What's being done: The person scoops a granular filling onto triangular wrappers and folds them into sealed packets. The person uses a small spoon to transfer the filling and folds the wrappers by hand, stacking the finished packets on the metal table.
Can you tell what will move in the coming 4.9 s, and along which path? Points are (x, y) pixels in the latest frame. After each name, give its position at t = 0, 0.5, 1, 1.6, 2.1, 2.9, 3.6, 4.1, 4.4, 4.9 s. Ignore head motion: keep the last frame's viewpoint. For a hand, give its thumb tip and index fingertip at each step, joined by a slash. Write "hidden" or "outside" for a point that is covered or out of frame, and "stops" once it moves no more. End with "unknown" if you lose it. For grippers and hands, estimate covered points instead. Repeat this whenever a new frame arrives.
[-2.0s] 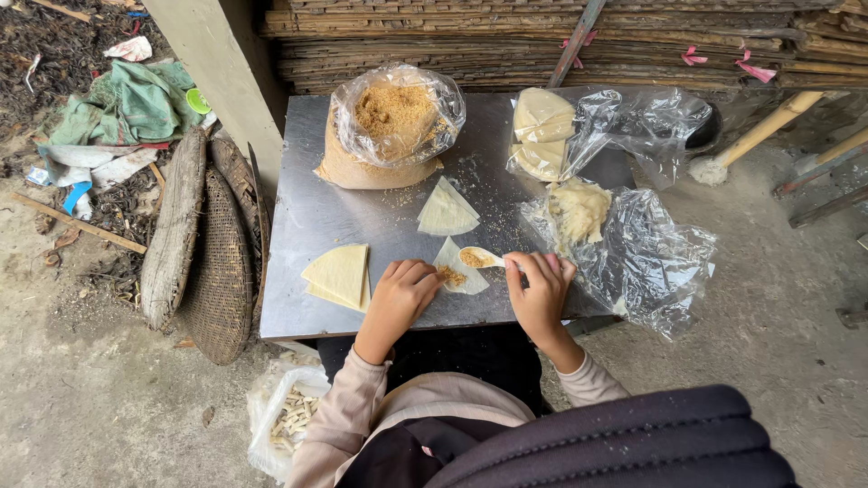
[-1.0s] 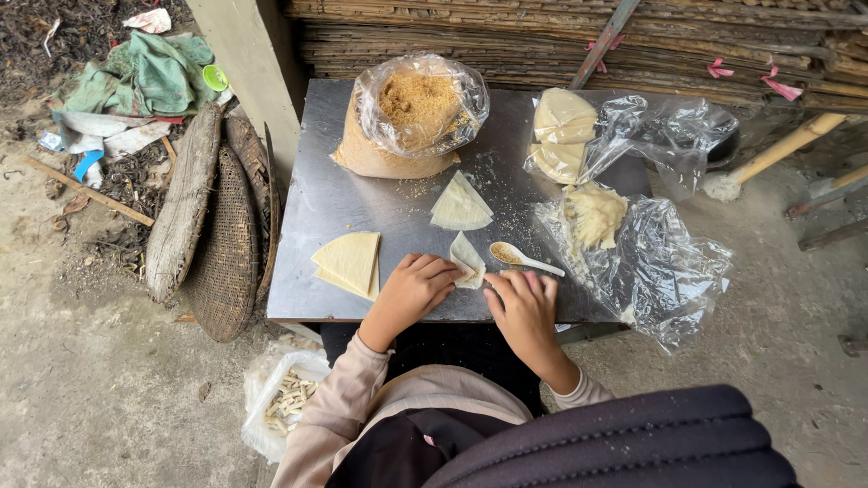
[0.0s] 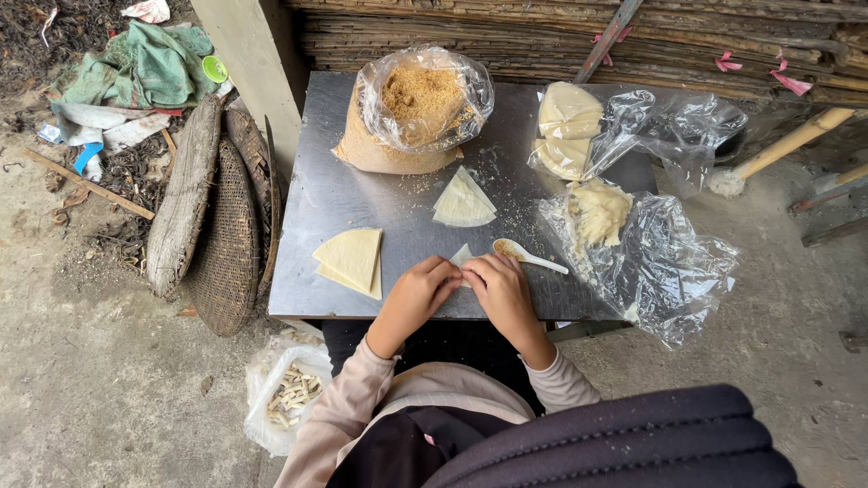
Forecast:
small white spoon: (526, 256) (526, 256) (526, 256) (526, 256) (526, 256) (526, 256) (511, 259) (506, 251) (498, 257) (477, 108)
thin triangular wrapper: (462, 268) (464, 265) (464, 259) (465, 255) (464, 253) (464, 249) (459, 257) hidden hidden hidden
left hand: (458, 284)/(457, 275) (457, 272)/(460, 268) (458, 272)/(458, 267) (456, 263)/(458, 256) (458, 262)/(460, 249) (460, 264)/(461, 242) (457, 265)/(450, 250) (280, 376)/(283, 367) (266, 395)/(268, 383) (414, 261)/(424, 245)
right hand: (465, 271)/(467, 268) (467, 273)/(467, 266) (462, 275)/(465, 254) (472, 267)/(465, 254) (468, 264)/(469, 247) (472, 256)/(470, 240) (535, 264)/(539, 262) (537, 257)/(538, 256) (538, 256)/(539, 256) (517, 105)/(511, 104)

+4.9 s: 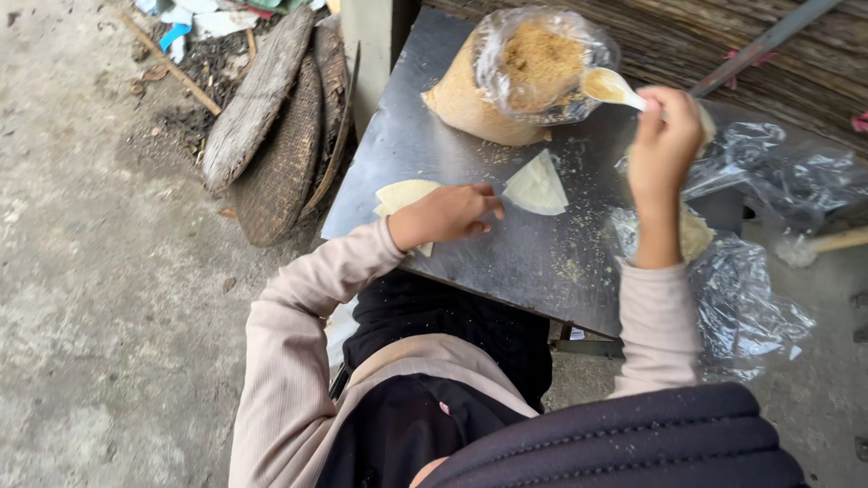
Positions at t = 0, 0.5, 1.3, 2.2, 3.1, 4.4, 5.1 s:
small white spoon: (620, 91) (607, 133) (590, 184) (577, 177) (620, 190) stops
left hand: (481, 233)/(496, 220) (511, 198)/(512, 196) (515, 192)/(515, 185) (525, 193)/(525, 186) (522, 210)/(536, 195) (522, 205)/(528, 195) (527, 195)/(527, 192)
right hand: (651, 100)/(644, 97) (533, 78)/(523, 88) (617, 181)/(609, 179) (588, 184)/(591, 173) (557, 214)/(557, 195) (535, 200)/(540, 200) (532, 204)/(536, 198)

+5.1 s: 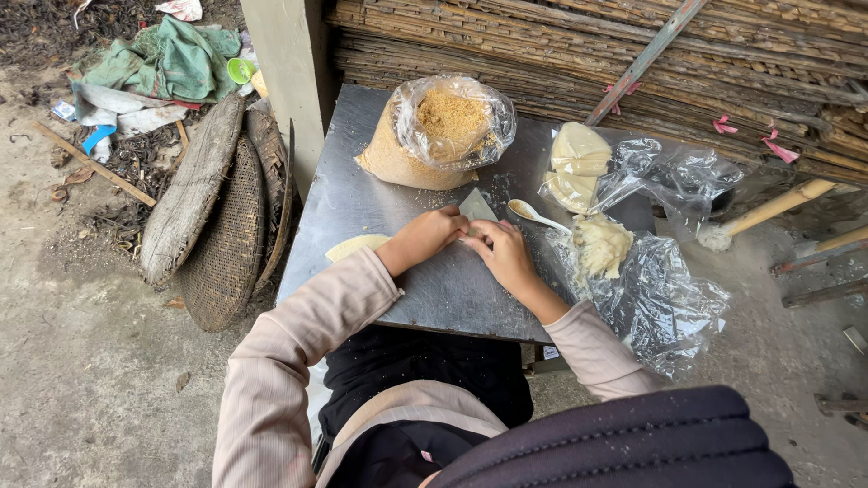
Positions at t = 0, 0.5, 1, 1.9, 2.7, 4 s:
small white spoon: (534, 216) (534, 216) (534, 216) (534, 216) (534, 216) (515, 207)
left hand: (463, 234)/(462, 231) (459, 234)/(463, 233) (462, 235)/(463, 231) (461, 228)/(464, 225) (469, 230)/(474, 204) (282, 381)/(287, 372)
right hand: (469, 241)/(472, 235) (470, 238)/(475, 233) (477, 236)/(473, 230) (478, 226)/(474, 221) (498, 216)/(502, 176) (522, 213)/(527, 213)

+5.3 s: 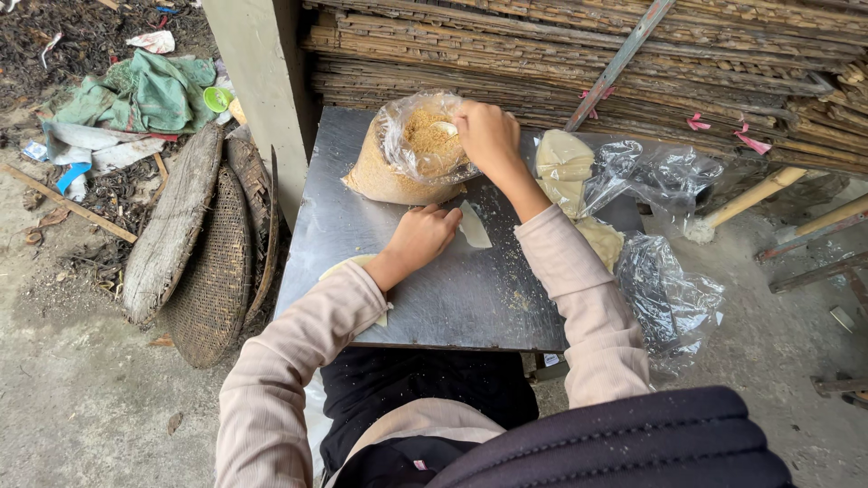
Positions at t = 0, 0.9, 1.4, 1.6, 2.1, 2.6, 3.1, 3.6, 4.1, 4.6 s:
small white spoon: (449, 127) (513, 231) (536, 277) (537, 286) (484, 305) (471, 300) (469, 298) stops
thin triangular wrapper: (473, 226) (463, 225) (478, 222) (481, 240) (459, 295) (452, 294) stops
left hand: (456, 224)/(452, 220) (448, 225)/(450, 213) (462, 226)/(459, 220) (464, 239)/(461, 233) (435, 324)/(443, 317) (428, 302)/(423, 295) (422, 306)/(424, 294) (423, 306)/(425, 289) (423, 303)/(423, 285) (416, 312)/(423, 291)
right hand: (459, 118)/(458, 120) (529, 225)/(524, 224) (555, 274)/(548, 270) (557, 286)/(549, 283) (502, 309)/(497, 302) (487, 302)/(483, 297) (485, 304)/(482, 298) stops

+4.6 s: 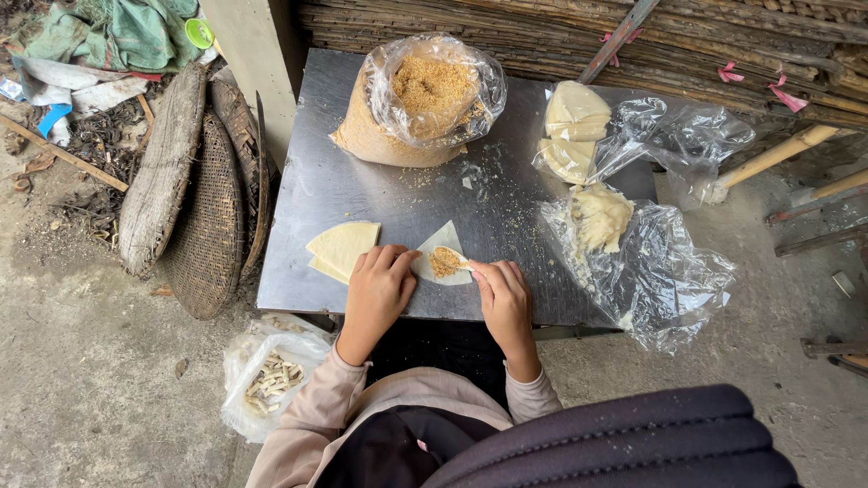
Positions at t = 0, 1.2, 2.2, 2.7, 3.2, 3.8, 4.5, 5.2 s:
small white spoon: (458, 262) (468, 254) (507, 262) stops
thin triangular wrapper: (442, 258) (442, 258) (438, 256) (443, 256) (442, 255) (441, 255) (432, 280) (432, 280)
left hand: (409, 274)/(417, 252) (411, 268)/(413, 253) (414, 262)/(418, 247) (418, 285)/(432, 267) (421, 281)/(433, 266) (428, 273)/(429, 265) (426, 297)/(424, 294) (428, 283)/(424, 278)
right hand: (478, 271)/(477, 262) (485, 267)/(485, 258) (456, 287)/(460, 266) (453, 286)/(456, 259) (450, 288)/(453, 269) (442, 293)/(445, 271) (443, 298)/(443, 291) (437, 287)/(442, 280)

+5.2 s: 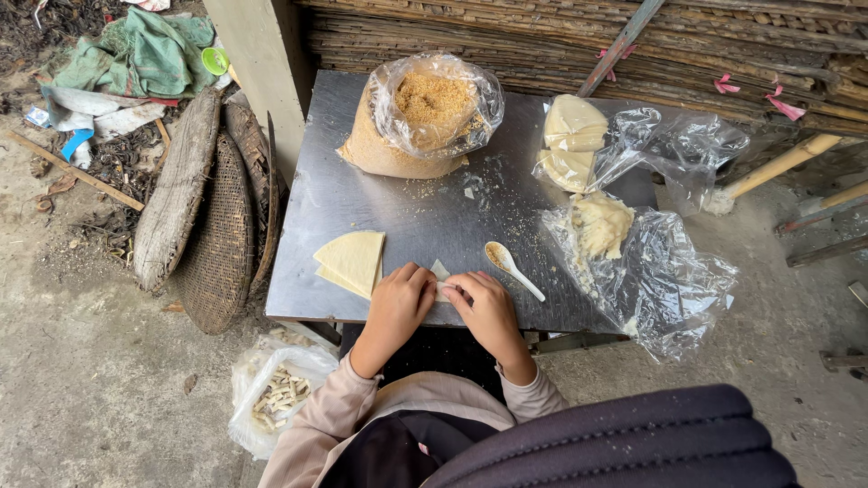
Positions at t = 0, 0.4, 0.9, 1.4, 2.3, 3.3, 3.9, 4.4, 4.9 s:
left hand: (435, 286)/(431, 282) (431, 285)/(434, 277) (439, 302)/(436, 289) (437, 304)/(437, 296) (440, 301)/(437, 294) (440, 297)/(437, 287) (440, 290)/(436, 282) (441, 285)/(437, 276) (440, 282)/(435, 272)
right hand: (444, 290)/(449, 283) (443, 285)/(448, 278) (444, 295)/(452, 278) (447, 303)/(449, 296) (448, 298)/(446, 289) (450, 295)/(447, 282) (447, 292)/(446, 275) (448, 284)/(444, 271) (447, 281)/(442, 267)

